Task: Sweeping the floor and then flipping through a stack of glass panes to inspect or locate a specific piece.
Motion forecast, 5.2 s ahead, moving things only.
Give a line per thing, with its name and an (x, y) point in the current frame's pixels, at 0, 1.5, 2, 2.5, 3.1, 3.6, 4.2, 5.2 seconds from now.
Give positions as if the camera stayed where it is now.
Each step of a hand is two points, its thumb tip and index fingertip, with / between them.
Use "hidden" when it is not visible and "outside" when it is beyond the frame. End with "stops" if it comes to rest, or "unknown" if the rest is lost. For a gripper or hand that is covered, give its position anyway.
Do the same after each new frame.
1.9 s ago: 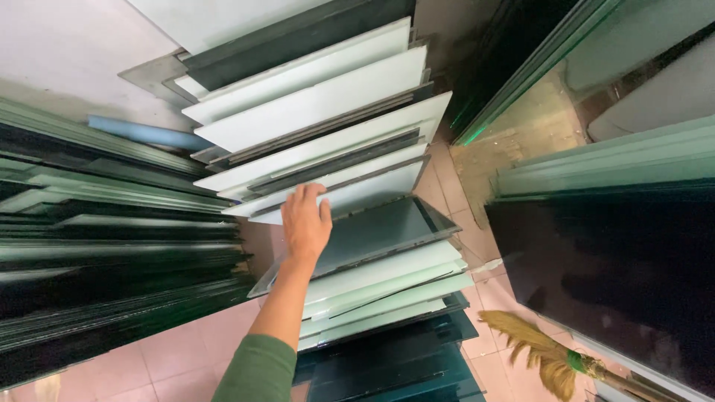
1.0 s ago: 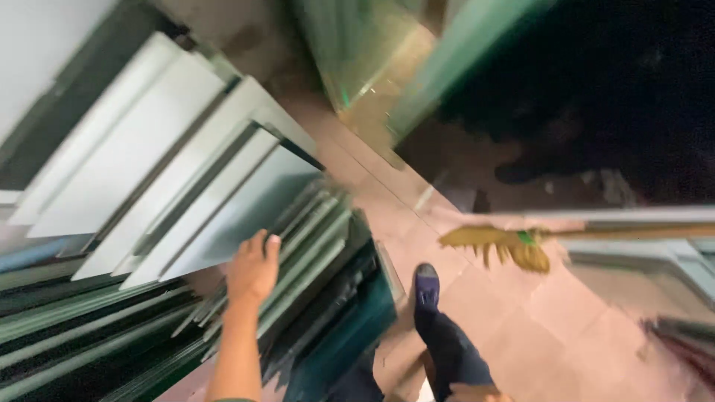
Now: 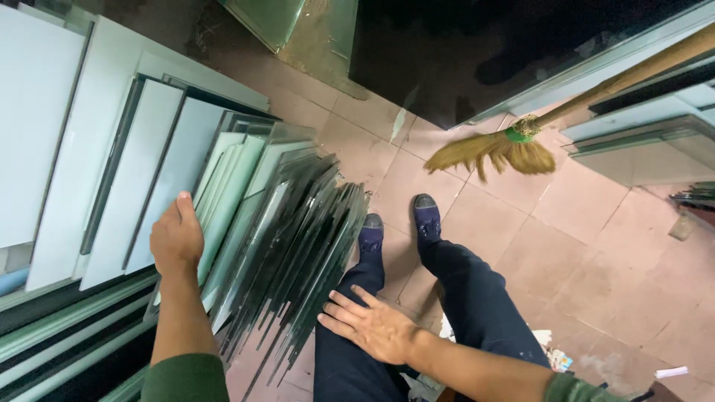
small tinted glass pane: hidden hidden hidden (290, 59) (92, 184) (154, 212) (172, 208) (131, 220)
bunch of grey and pale green glass panes: (235, 201) (184, 211) (171, 235) (180, 246) (193, 241) stops
left hand: (181, 196)/(189, 204) (165, 189)/(173, 187) (170, 199)/(177, 196) (199, 204)/(191, 200) (214, 201)/(204, 199) (221, 192)/(208, 193) stops

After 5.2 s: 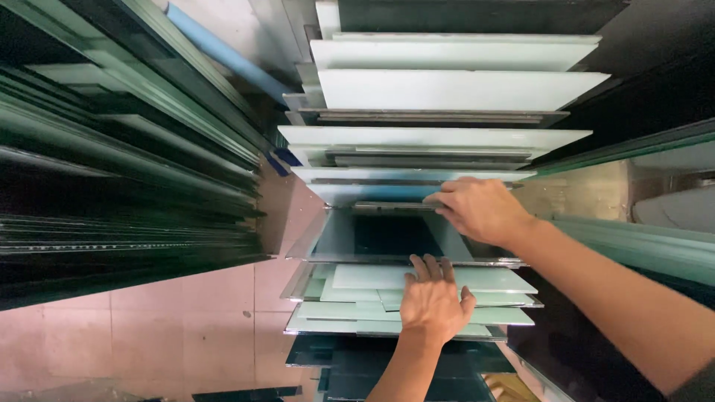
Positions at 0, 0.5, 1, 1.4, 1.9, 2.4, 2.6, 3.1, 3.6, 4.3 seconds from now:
small tinted glass pane: (402, 218) (407, 218) (396, 215) (411, 210) (450, 218) (528, 226) (533, 233) (548, 230) (586, 220) (531, 234)
bunch of grey and pale green glass panes: (402, 281) (402, 281) (401, 278) (400, 276) (413, 282) (451, 292) (452, 296) (463, 291) (477, 269) (477, 269)
bunch of white glass panes: (408, 182) (408, 182) (408, 182) (408, 182) (408, 182) (408, 182) (408, 182) (400, 184) (403, 203) (416, 229)
left hand: (466, 291)/(441, 262) (467, 290)/(441, 260) (466, 291)/(441, 261) (466, 291)/(442, 270) (472, 298)/(461, 280) (459, 271)/(451, 258) (437, 210)/(431, 175) (420, 185)/(420, 171) (416, 203)/(419, 210) (410, 205)/(408, 173)
right hand: (441, 210)/(428, 202) (446, 215)/(434, 206) (427, 215)/(418, 207) (431, 247)/(424, 230) (468, 209)/(440, 230) (455, 257)/(451, 263) (456, 255)/(454, 264) (456, 255)/(456, 249) (461, 258)/(477, 224) (461, 257)/(462, 248)

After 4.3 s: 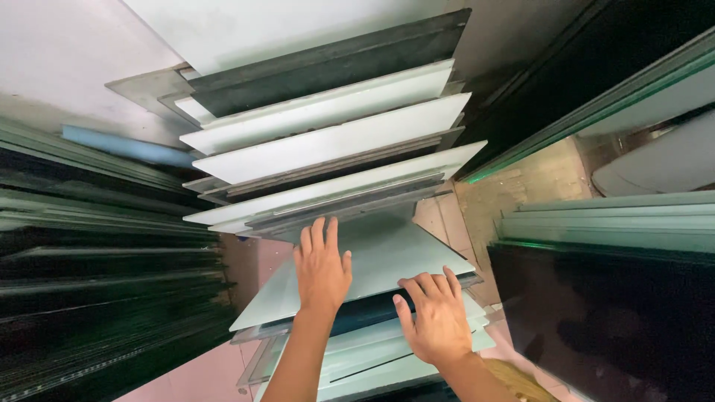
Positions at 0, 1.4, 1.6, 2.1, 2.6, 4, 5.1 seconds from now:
small tinted glass pane: (363, 313) (363, 286) (363, 286) (363, 286) (363, 286) (363, 286) hidden
bunch of white glass panes: (357, 274) (351, 290) (353, 289) (354, 275) (360, 270) (357, 270) (369, 267)
bunch of small dark glass panes: (346, 214) (357, 247) (363, 248) (367, 246) (372, 255) (373, 252) (376, 247)
small pale green glass pane: (346, 195) (346, 195) (346, 200) (360, 213) (375, 227) hidden hidden
wide white glass pane: (341, 184) (341, 184) (341, 184) (341, 184) (341, 184) (359, 232) (367, 240)
bunch of smoky brown glass panes: (333, 169) (333, 169) (333, 169) (333, 169) (333, 169) (339, 179) (364, 194)
left hand: (345, 252)/(333, 221) (328, 255)/(323, 256) (327, 232)/(317, 200) (339, 230)/(328, 232) (353, 252)/(346, 248) (348, 211)/(336, 185) (357, 212)/(352, 222)
right hand: (398, 297)/(401, 286) (397, 294)/(401, 257) (396, 294)/(399, 260) (393, 272)/(399, 235) (392, 271)/(397, 249) (393, 277)/(392, 238) (393, 278)/(393, 239)

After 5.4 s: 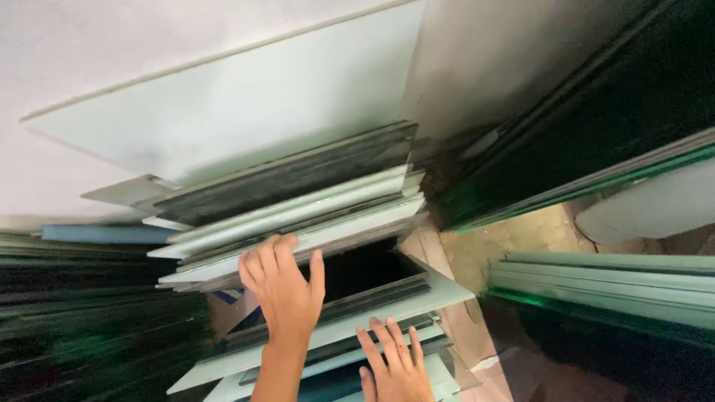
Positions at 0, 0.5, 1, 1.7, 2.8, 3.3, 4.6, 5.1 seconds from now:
bright white glass pane: (302, 243) (325, 297) (329, 283) stops
bunch of green and black glass panes: hidden (305, 251) (298, 239) (330, 273) (336, 268) hidden hidden hidden
bunch of greenish white glass panes: (285, 214) (285, 214) (285, 214) (285, 214) (297, 224) (310, 270) (327, 292) (327, 292)
bunch of large black glass panes: (290, 179) (290, 179) (290, 179) (290, 179) (290, 179) (290, 179) (297, 200) (317, 251)
left hand: (317, 256)/(294, 238) (337, 295)/(322, 310) (328, 268)/(310, 241) (321, 286)/(319, 287) (291, 232)/(290, 223) (320, 308)/(315, 296) (291, 194)/(280, 193) (310, 282)/(306, 279)
right hand: (363, 363)/(358, 327) (361, 367)/(357, 330) (364, 368)/(359, 332) (366, 365)/(360, 337) (369, 366)/(362, 345) (356, 369)/(362, 349) unknown

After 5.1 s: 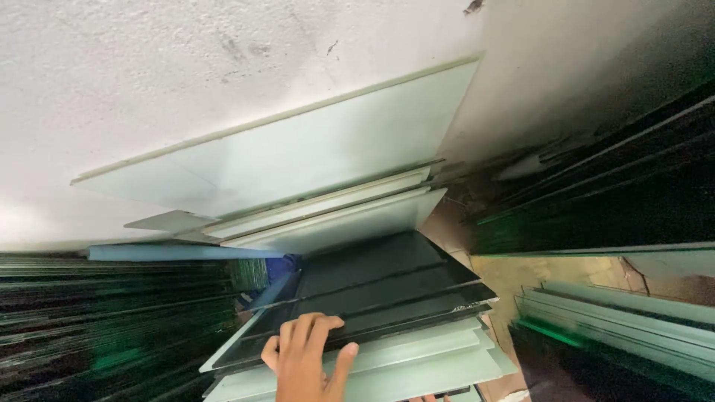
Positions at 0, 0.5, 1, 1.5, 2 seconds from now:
wide white glass pane: hidden (378, 382) (359, 375) (353, 333) (352, 339)
bunch of smoky brown glass panes: hidden hidden (344, 340) (341, 302) (341, 302)
bunch of greenish white glass panes: (374, 352) (374, 352) (352, 322) (333, 265) (333, 265)
bunch of large black glass panes: (357, 299) (354, 300) (339, 285) (323, 220) (323, 213)
left hand: (352, 338)/(345, 328) (358, 343)/(345, 324) (335, 280)/(329, 283) (299, 206)/(308, 218) (307, 201)/(300, 218)

